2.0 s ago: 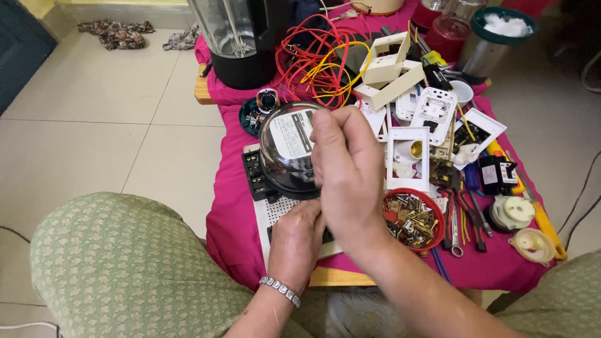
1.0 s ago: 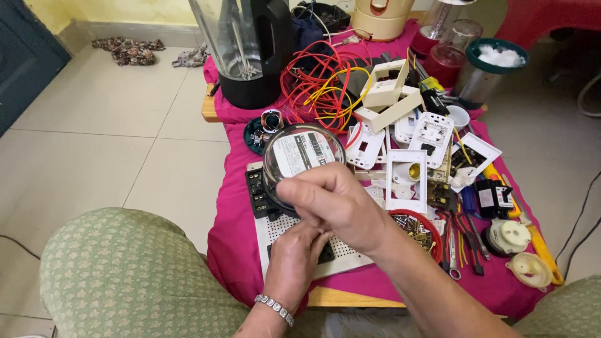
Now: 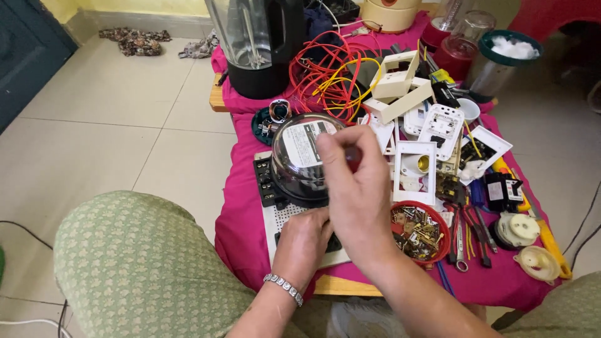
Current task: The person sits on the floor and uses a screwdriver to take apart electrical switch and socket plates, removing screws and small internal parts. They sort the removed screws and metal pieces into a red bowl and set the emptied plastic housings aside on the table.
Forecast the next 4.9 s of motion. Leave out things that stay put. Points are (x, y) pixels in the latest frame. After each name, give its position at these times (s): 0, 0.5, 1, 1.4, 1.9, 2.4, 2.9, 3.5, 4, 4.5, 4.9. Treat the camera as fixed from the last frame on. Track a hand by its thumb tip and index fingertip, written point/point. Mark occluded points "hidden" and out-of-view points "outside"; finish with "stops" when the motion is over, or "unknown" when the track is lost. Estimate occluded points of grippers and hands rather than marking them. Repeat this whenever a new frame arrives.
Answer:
red-handled screwdriver: (352, 158) (338, 197) (328, 166) (320, 161) (335, 202) (333, 198) hidden hidden (326, 170) (337, 157) (336, 167)
left hand: (333, 224)/(333, 218) (336, 231)/(334, 232) (335, 230)/(330, 231) (324, 228)/(327, 225) (331, 230)/(330, 226) (333, 229)/(332, 229) (330, 229)/(328, 232) (326, 229)/(323, 232) (328, 229)/(328, 227) (333, 230)/(334, 227) (333, 234)/(331, 233)
right hand: (325, 143)/(326, 150) (313, 140)/(312, 161) (291, 146)/(295, 187) (279, 153)/(277, 160) (335, 124)/(326, 161) (319, 137)/(301, 159) (336, 132)/(318, 163) (285, 156)/(269, 182) (286, 154)/(291, 173) (304, 145)/(305, 140) (299, 159)/(303, 186)

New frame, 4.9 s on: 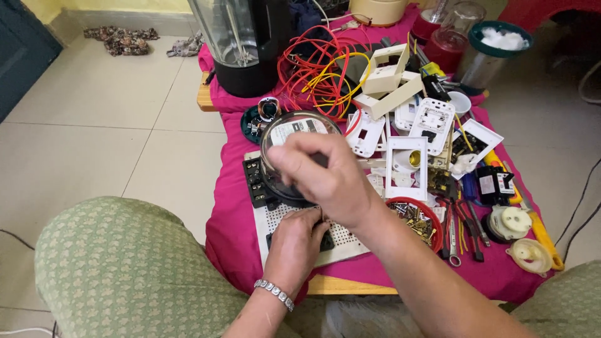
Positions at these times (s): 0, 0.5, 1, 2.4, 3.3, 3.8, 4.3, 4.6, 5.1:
red-handled screwdriver: (319, 161) (334, 155) (316, 165) (321, 158) (316, 161) (305, 165) (317, 166) (328, 163) (327, 166)
right hand: (280, 154)/(286, 183) (311, 148)/(318, 131) (283, 155)/(302, 184) (298, 161)/(304, 145) (314, 158)/(300, 120) (301, 178)/(293, 138) (310, 177)/(310, 136) (313, 176)/(318, 141) (314, 182)/(311, 143)

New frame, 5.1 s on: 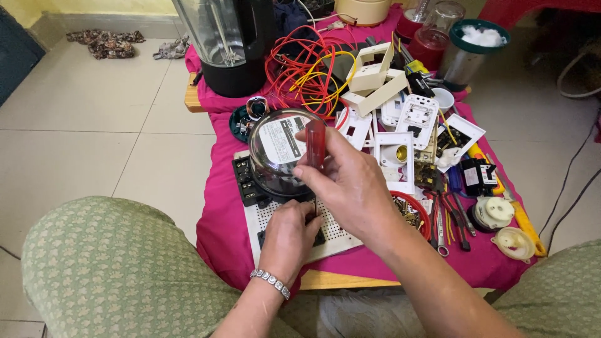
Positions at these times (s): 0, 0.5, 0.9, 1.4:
right hand: (303, 176)/(299, 138) (312, 175)/(305, 133) (304, 176)/(305, 153) (308, 177)/(306, 153)

